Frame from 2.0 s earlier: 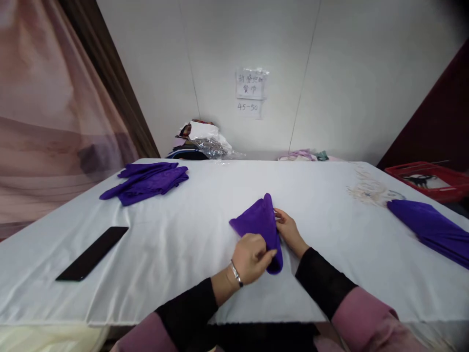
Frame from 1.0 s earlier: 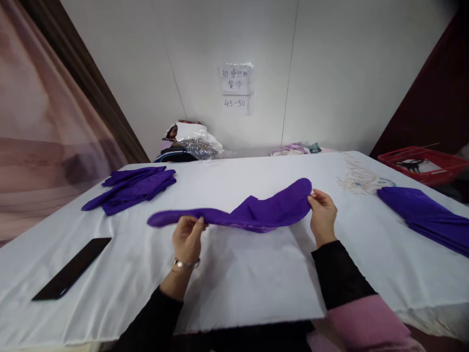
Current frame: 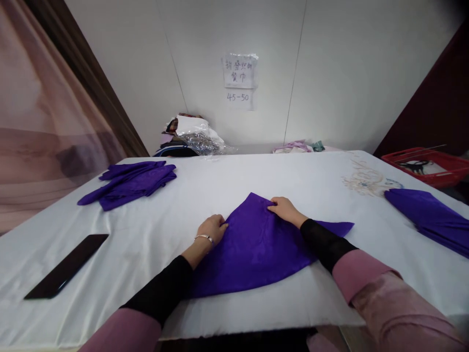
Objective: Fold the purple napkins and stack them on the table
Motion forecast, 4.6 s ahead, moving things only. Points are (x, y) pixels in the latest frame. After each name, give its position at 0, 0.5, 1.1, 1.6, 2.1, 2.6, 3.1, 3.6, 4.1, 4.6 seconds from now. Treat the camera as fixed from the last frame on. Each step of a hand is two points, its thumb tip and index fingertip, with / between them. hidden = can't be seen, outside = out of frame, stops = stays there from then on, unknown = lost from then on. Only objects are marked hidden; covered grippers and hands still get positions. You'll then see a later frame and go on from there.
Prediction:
purple patterned napkin: (255, 246) (249, 181) (260, 241) (256, 191) (265, 146) (258, 230) (260, 239) (260, 242) (260, 247) (240, 223)
left hand: (226, 224)/(224, 225) (217, 167)/(213, 168) (231, 285)/(234, 290) (217, 164)/(214, 166) (190, 153)/(193, 143) (223, 272)/(230, 272) (205, 271)/(224, 254) (181, 262)/(199, 248) (170, 266)/(183, 261) (180, 264)/(179, 267)
right hand: (269, 207)/(269, 210) (277, 159)/(280, 168) (343, 252)/(335, 249) (299, 160)/(303, 164) (356, 117)/(355, 114) (332, 248)/(322, 244) (330, 280)/(312, 265) (337, 287)/(320, 278) (340, 287)/(328, 280) (285, 202)/(282, 204)

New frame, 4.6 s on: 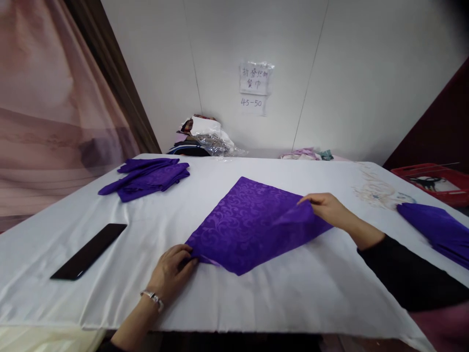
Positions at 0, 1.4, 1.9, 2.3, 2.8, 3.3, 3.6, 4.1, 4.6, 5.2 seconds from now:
purple patterned napkin: (254, 223) (242, 216) stops
left hand: (195, 258)/(193, 261) (187, 254)/(184, 260) (184, 254)/(181, 263) (183, 255)/(179, 265) (181, 255)/(177, 267) (181, 254)/(176, 266) (182, 253)/(177, 265) (182, 254)/(179, 260) (182, 252)/(179, 263) (182, 252)/(178, 264)
right hand: (301, 206)/(297, 208) (251, 182)/(254, 184) (250, 182)/(254, 184) (250, 182)/(252, 181) (235, 191)/(239, 183) (243, 188)/(248, 183) (260, 187)/(263, 189) (266, 187)/(267, 189) (267, 187)/(267, 188) (236, 194)/(237, 186)

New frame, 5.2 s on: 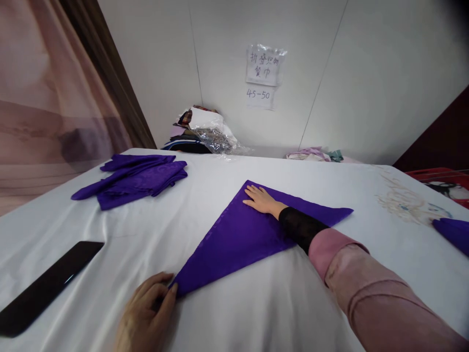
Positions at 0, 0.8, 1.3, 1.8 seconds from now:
purple patterned napkin: (249, 229) (251, 222) (253, 219) (255, 216)
left hand: (176, 288)/(171, 302) (249, 262)/(242, 237) (251, 250)/(241, 226) (249, 251)/(240, 226)
right hand: (243, 202)/(244, 191) (272, 219)/(270, 204) (280, 239)/(274, 217) (311, 219)/(305, 204)

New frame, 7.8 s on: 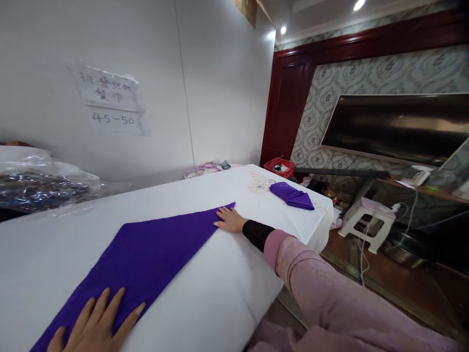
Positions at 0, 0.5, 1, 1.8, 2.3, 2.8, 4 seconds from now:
purple patterned napkin: (143, 256) (144, 258) (139, 265) (130, 278) (153, 266) (157, 270) (155, 274)
right hand: (212, 227)/(213, 214) (199, 251)/(197, 234) unknown

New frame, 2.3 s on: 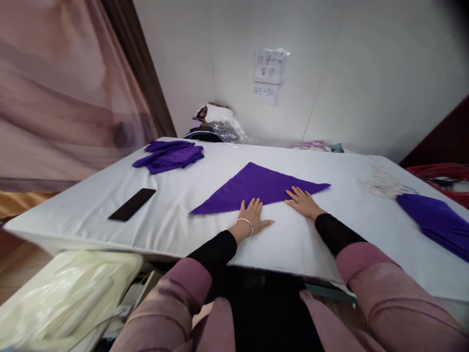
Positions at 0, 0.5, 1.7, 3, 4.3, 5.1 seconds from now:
left hand: (273, 220)/(263, 203) (239, 217)/(231, 201) (202, 207)/(201, 206) (199, 210)/(200, 206) stops

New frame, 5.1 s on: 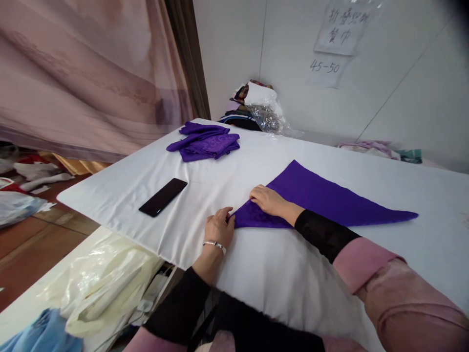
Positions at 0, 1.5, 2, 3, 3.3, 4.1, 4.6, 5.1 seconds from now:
left hand: (232, 216)/(233, 209) (231, 217)/(233, 209) (263, 230)/(256, 210) (232, 233)/(225, 215) (218, 221)/(219, 217) (217, 220)/(222, 220) (232, 220)/(227, 224) (223, 220)/(223, 221)
right hand: (253, 199)/(249, 202) (250, 200)/(249, 188) stops

